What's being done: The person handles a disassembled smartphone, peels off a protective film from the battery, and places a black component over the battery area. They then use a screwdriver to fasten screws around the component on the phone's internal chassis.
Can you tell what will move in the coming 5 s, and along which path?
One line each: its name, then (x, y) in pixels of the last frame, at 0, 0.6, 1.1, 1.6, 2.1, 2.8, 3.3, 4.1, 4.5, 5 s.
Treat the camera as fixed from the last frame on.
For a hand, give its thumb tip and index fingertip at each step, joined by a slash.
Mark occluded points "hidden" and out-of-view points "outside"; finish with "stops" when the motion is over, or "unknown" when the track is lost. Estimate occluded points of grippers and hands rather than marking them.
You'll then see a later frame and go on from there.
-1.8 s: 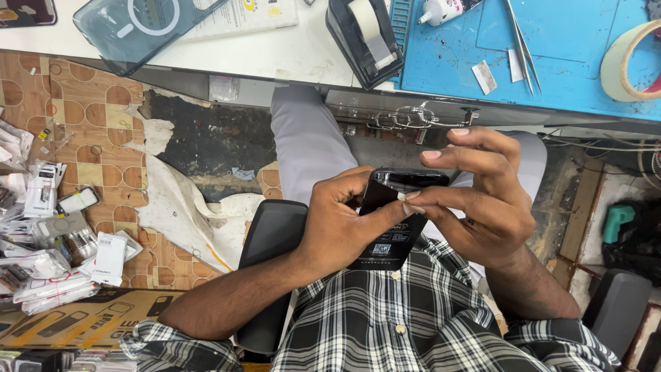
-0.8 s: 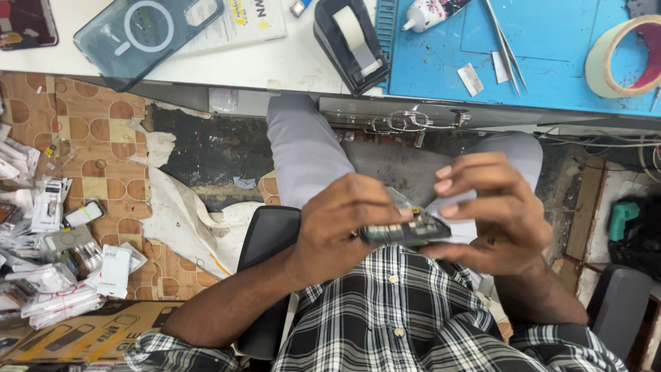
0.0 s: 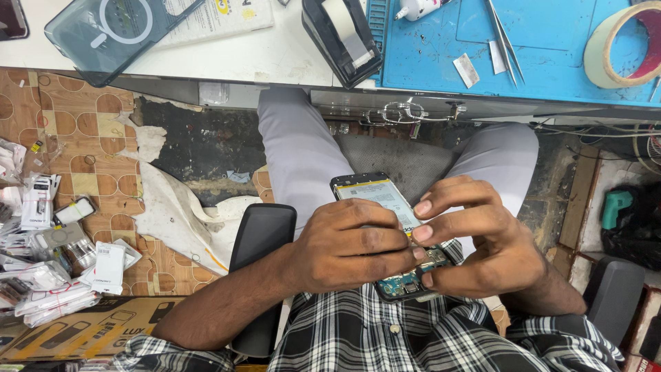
disassembled smartphone: (393, 236) (412, 251) (395, 214) (387, 220) (371, 208) (356, 209) (355, 210) (352, 209) stops
left hand: (415, 265)/(419, 260) (401, 256)/(408, 237) (399, 225)/(395, 207) (395, 219)/(393, 203) (381, 204)/(379, 191) (356, 199)/(360, 183) (355, 199)/(357, 185) (353, 199)/(355, 184) (351, 194)/(350, 175) (351, 190)/(350, 177)
right hand: (414, 287)/(435, 280) (414, 284)/(425, 238) (404, 219)/(415, 218) (398, 219)/(409, 216) (441, 171)/(435, 158) (402, 234)/(396, 220) (399, 234)/(394, 223) (397, 232)/(392, 221) (395, 227)/(389, 218) (394, 223)/(389, 215)

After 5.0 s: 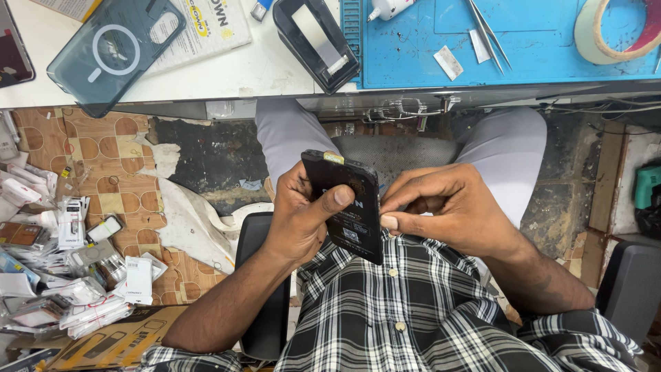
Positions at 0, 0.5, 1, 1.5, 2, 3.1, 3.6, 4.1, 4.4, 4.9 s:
disassembled smartphone: (346, 207) (346, 205) (345, 204) (346, 203) (346, 202) (354, 182) (361, 170) (494, 204) outside (576, 122)
metal tweezers: (487, 30) (487, 30) (487, 30) (487, 30) (487, 30) (487, 30) (487, 30) (487, 30) (487, 30) (460, 75)
left hand: (344, 193)/(344, 180) (343, 190)/(344, 178) (344, 189)/(345, 178) (344, 187)/(344, 173) (343, 186)/(345, 173) (353, 157)/(356, 148) (365, 152)/(363, 139) (407, 222)/(420, 188) (468, 65)/(445, 56) (407, 83)/(427, 58)
right hand: (390, 222)/(385, 214) (390, 221)/(385, 213) (391, 219)/(386, 211) (390, 216)/(384, 209) (390, 214)/(384, 206) (397, 179)/(388, 174) (377, 185)/(369, 170) (496, 215)/(525, 196) outside (567, 136)/(563, 128)

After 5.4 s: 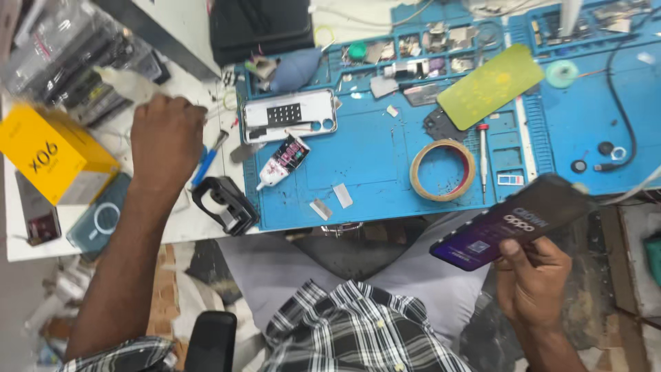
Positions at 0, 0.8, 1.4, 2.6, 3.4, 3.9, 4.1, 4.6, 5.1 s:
disassembled smartphone: (508, 222) (493, 204) (500, 202) (497, 202) (521, 200) (548, 223) (528, 235) (356, 177) (357, 180)
roll of masking tape: (442, 170) (442, 170) (442, 170) (442, 170) (442, 170) (531, 115) (521, 117) stops
metal tweezers: (297, 168) (208, 111) stops
small silvery film piece: (320, 209) (320, 209) (320, 209) (343, 203) hidden hidden hidden hidden hidden
left hand: (203, 122)/(205, 114) (315, 200)/(325, 193) (320, 204)/(327, 199) (338, 199)/(349, 191) (393, 176)/(409, 149) (493, 145)/(510, 116) (468, 129)/(460, 105) (318, 217)/(291, 213) (322, 233)/(304, 224)
right hand: (506, 243)/(506, 233) (489, 224)/(492, 208) (498, 225)/(502, 211) (495, 228)/(499, 213) (511, 225)/(514, 214) (529, 241)/(535, 236) (520, 235)/(529, 225) (395, 200)/(374, 172) (386, 212)/(365, 181)

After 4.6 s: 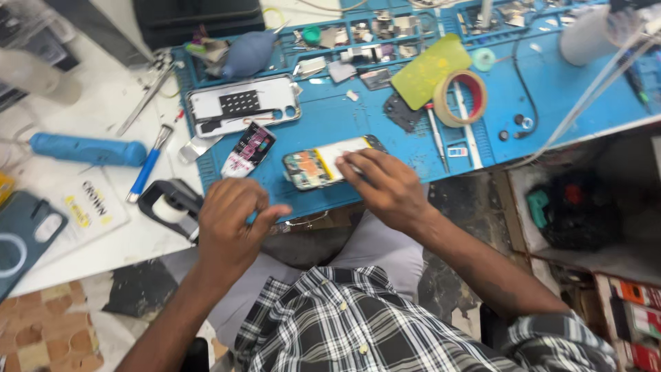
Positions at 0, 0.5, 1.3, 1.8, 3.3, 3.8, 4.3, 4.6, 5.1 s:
black plastic motherboard cover: (403, 112) (403, 112) (400, 109) (411, 114) (372, 232) (353, 248) (344, 236) (352, 231) (370, 239)
left hand: (291, 209)/(260, 210) (293, 226)/(274, 220) (308, 208)/(278, 165) (309, 205)/(280, 161) (347, 242)/(337, 214) (340, 250)/(333, 237) (342, 245)/(330, 230) (348, 244)/(346, 229) (352, 251)/(357, 226)
right hand: (360, 183)/(339, 158) (350, 197)/(328, 169) (405, 135)/(408, 110) (421, 111)/(425, 107) (404, 246)/(404, 256) (394, 255)/(416, 230) (369, 244)/(367, 214) (386, 239)/(387, 212) (381, 241)/(383, 227)

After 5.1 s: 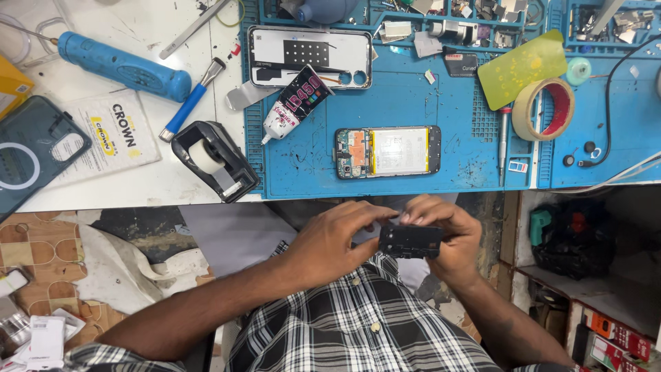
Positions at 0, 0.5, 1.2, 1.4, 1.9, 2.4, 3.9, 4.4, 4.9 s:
black plastic motherboard cover: (410, 241) (390, 244) (347, 238) (346, 236) (348, 237) (348, 235) (346, 233) (344, 212) (361, 214)
left hand: (377, 242)/(388, 218) (384, 277)/(402, 217) (357, 272)/(349, 212) (354, 271)/(348, 210) (357, 272)/(351, 209) (355, 270)/(351, 206) (357, 271)/(353, 205) (344, 243)/(341, 188) (349, 244)/(353, 193)
right hand: (411, 240)/(416, 226) (401, 239)/(392, 227) (390, 208)/(376, 168) (393, 207)/(380, 169) (401, 209)/(385, 170) (400, 200)/(387, 153) (392, 190)/(383, 141) (392, 186)/(380, 136) (383, 262)/(371, 195)

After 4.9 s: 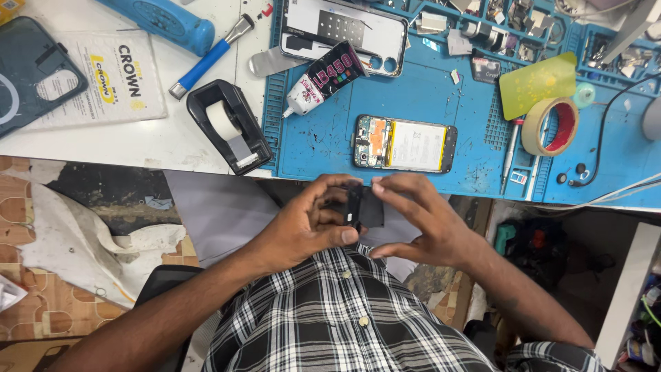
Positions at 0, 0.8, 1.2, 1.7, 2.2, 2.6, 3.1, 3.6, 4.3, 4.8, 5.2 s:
black plastic motherboard cover: (364, 207) (399, 160) (376, 156) (376, 155) (372, 151) (369, 149) (369, 155) (369, 161) (365, 158) stops
left hand: (352, 235)/(356, 184) (339, 189)/(337, 165) (344, 194)/(348, 162) (349, 202)/(355, 163) (348, 179)/(356, 154) (348, 176)/(357, 145) (347, 184)/(356, 153) (343, 190)/(353, 158) (347, 187)/(357, 153) (354, 185)/(356, 148) (354, 188)/(357, 152)
right hand: (378, 257)/(378, 188) (396, 198)/(396, 151) (380, 192)/(369, 149) (381, 201)/(380, 157) (372, 202)/(372, 166) (370, 176)/(372, 135) (365, 181)/(373, 140) (363, 188)/(370, 148) (368, 193)/(370, 157) (365, 180)/(380, 131) (359, 189)/(369, 136)

